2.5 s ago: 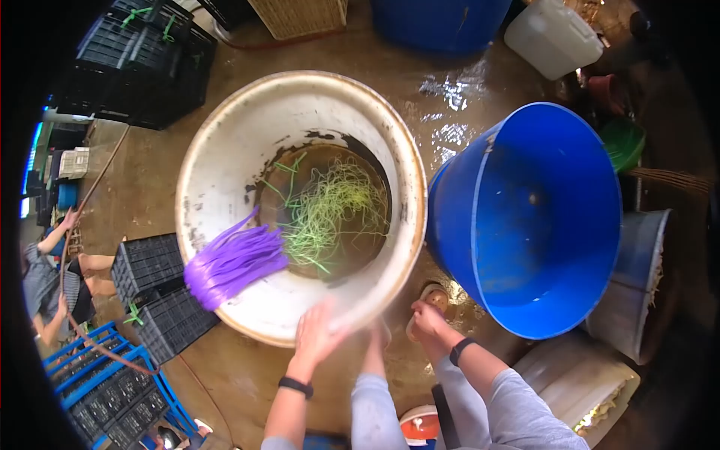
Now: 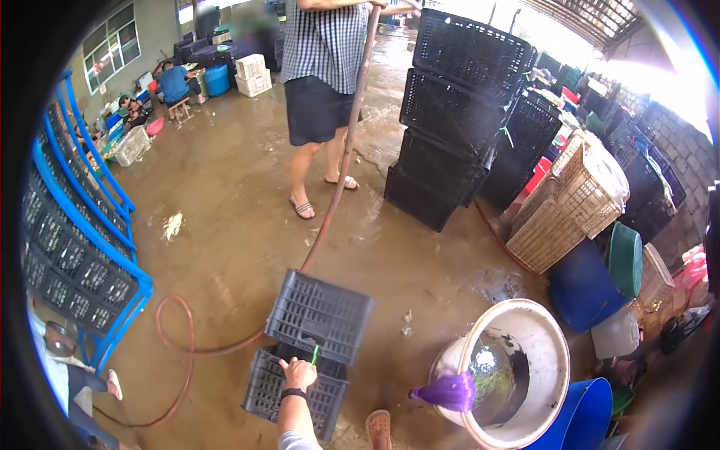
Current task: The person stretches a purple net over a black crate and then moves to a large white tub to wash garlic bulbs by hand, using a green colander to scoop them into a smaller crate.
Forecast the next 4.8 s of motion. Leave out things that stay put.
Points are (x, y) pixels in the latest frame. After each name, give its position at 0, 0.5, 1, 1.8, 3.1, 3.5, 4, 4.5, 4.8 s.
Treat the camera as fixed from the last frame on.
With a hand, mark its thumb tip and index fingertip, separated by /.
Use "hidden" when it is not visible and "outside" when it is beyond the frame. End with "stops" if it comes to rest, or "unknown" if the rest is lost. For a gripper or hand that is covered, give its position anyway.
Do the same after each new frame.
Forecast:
large white plastic barrel: (503, 373) (521, 387) (520, 387) (495, 374) stops
black plastic crate: (321, 315) (353, 409) outside outside stops
black plastic crate: (292, 394) outside outside outside stops
white garlic bulb: hidden hidden hidden (565, 387) outside hidden hidden hidden hidden
green plastic tie: (315, 354) (346, 449) outside outside stops
left hand: (312, 368)/(307, 373) outside outside outside outside unknown
right hand: outside outside outside (569, 384)/(563, 376) outside outside outside outside outside

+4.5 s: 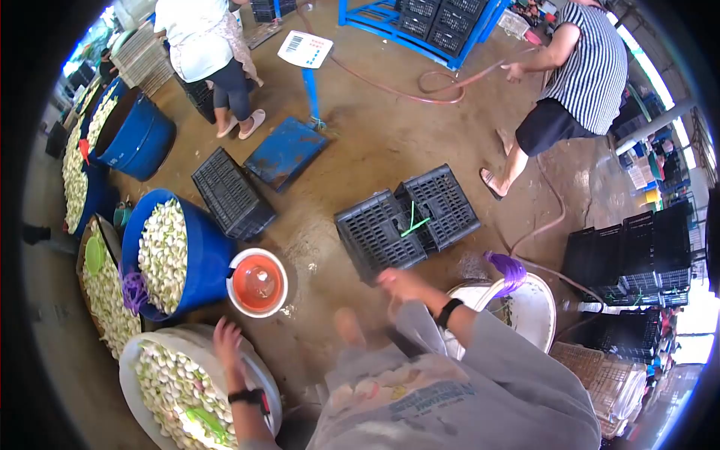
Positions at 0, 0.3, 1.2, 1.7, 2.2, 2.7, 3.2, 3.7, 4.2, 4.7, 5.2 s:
black plastic crate: (440, 207) (440, 207) (440, 207) (440, 207) (440, 207) (432, 205) (474, 191) (499, 178) (480, 174) (452, 186) (474, 192)
black plastic crate: (378, 235) (378, 235) (378, 235) (378, 235) (378, 235) (363, 239) (389, 216) (421, 205) (441, 207) (459, 210) (475, 212)
green plastic tie: (413, 224) (411, 226) (428, 174) (532, 325) hidden hidden hidden hidden hidden hidden hidden
left hand: (229, 328)/(225, 319) (364, 232)/(364, 226) (451, 206)/(447, 182) (441, 289)/(442, 285) (422, 268)/(421, 261) (405, 230)/(388, 217) (433, 211)/(422, 187) (440, 179)/(428, 167) (391, 182)/(387, 180) (413, 164)/(409, 152) (489, 184)/(488, 173)
right hand: (384, 284)/(381, 282) (428, 222)/(427, 221) (459, 212)/(461, 216) (535, 330)/(529, 331) (516, 325)/(519, 320) (465, 199)/(467, 199) (507, 188)/(507, 189) (496, 156)/(500, 155) (477, 167)/(480, 163) (500, 222)/(505, 221) (518, 218)/(514, 221)

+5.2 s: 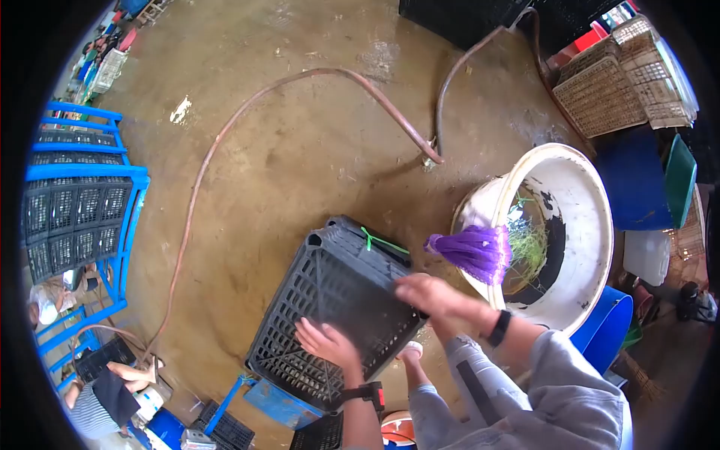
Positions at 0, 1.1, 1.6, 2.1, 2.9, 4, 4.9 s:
black plastic crate: (335, 321) (335, 309) (335, 313) (329, 319) outside (321, 353) (312, 326)
green plastic tie: (376, 240) (377, 243) (370, 238) (558, 267) hidden hidden hidden
left hand: (325, 326)/(303, 320) (324, 320)/(303, 317) (324, 323)/(304, 319) (298, 398)/(282, 401) outside outside (482, 421)/(482, 404)
right hand: (404, 293)/(404, 285) (374, 233)/(377, 233) (375, 210)/(377, 215) (578, 258)/(575, 252) unknown

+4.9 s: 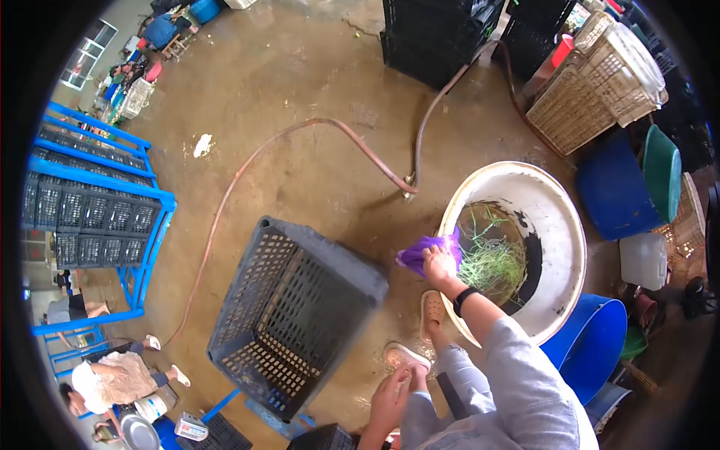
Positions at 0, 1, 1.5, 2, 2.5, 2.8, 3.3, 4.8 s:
bundle of purple net bags: (430, 255) (415, 238) (443, 239) stops
purple net bag with drawstring: hidden (553, 316) (612, 323) hidden hidden hidden hidden (616, 401)
left hand: (404, 385)/(404, 367) (383, 202)/(378, 208) (577, 345)/(592, 327) (645, 372)/(647, 368) unknown
right hand: (429, 262)/(427, 258) (577, 332)/(578, 320) (633, 341)/(635, 343) unknown

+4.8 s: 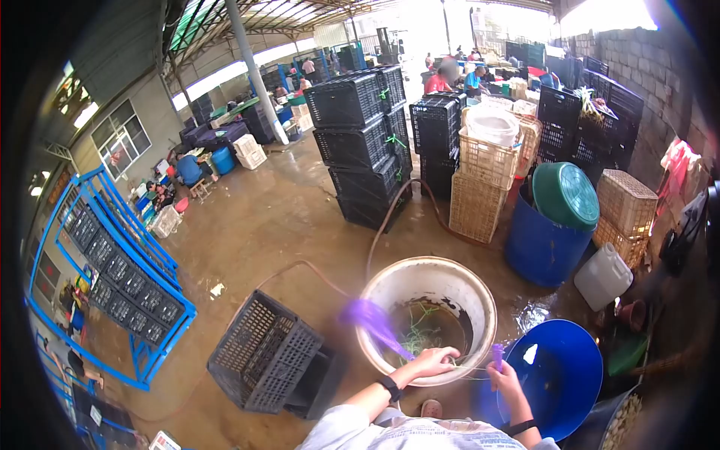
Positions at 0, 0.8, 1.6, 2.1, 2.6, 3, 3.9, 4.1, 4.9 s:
purple net bag with drawstring: (497, 357) (535, 335) (543, 342) (556, 337) (597, 335) (474, 358) hidden hidden (128, 304)
left hand: (456, 366)/(456, 359) (484, 351)/(488, 339) (453, 317)/(453, 318) (510, 346)/(512, 341) (455, 320)/(457, 312) (476, 373)/(486, 340) unknown
right hand: (488, 368)/(488, 371) (529, 333)/(528, 332) (545, 346)/(548, 342) (546, 334)/(545, 334) (577, 332)/(575, 332) (480, 368)/(474, 355) unknown

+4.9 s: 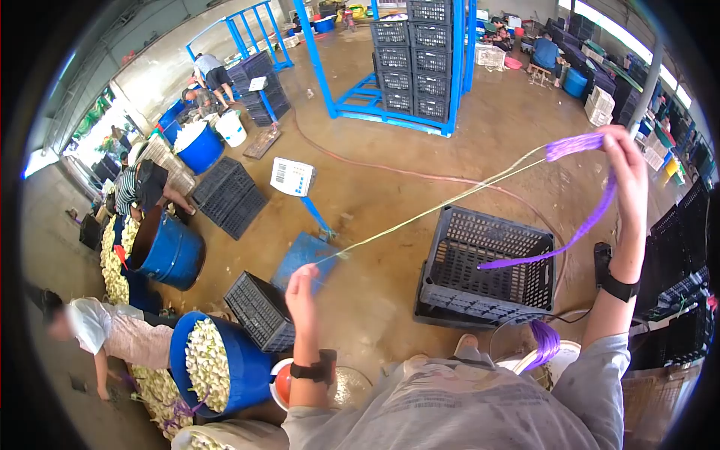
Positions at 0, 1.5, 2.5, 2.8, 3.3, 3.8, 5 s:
purple net bag with drawstring: (585, 146) (560, 171) (567, 169) (528, 188) (461, 254) (433, 262) (426, 251)
left hand: (306, 271)/(313, 268) (363, 236)/(363, 233) (228, 311)/(226, 310) (249, 331)/(240, 316) (440, 255)/(447, 246) (430, 250)/(415, 249) (407, 235)/(408, 234)
right hand: (607, 139)/(598, 133) (570, 167)/(567, 164) (574, 170)/(570, 169) (538, 190)/(534, 196) (473, 247)/(479, 256) (446, 254)/(455, 233) (457, 265)/(451, 242)

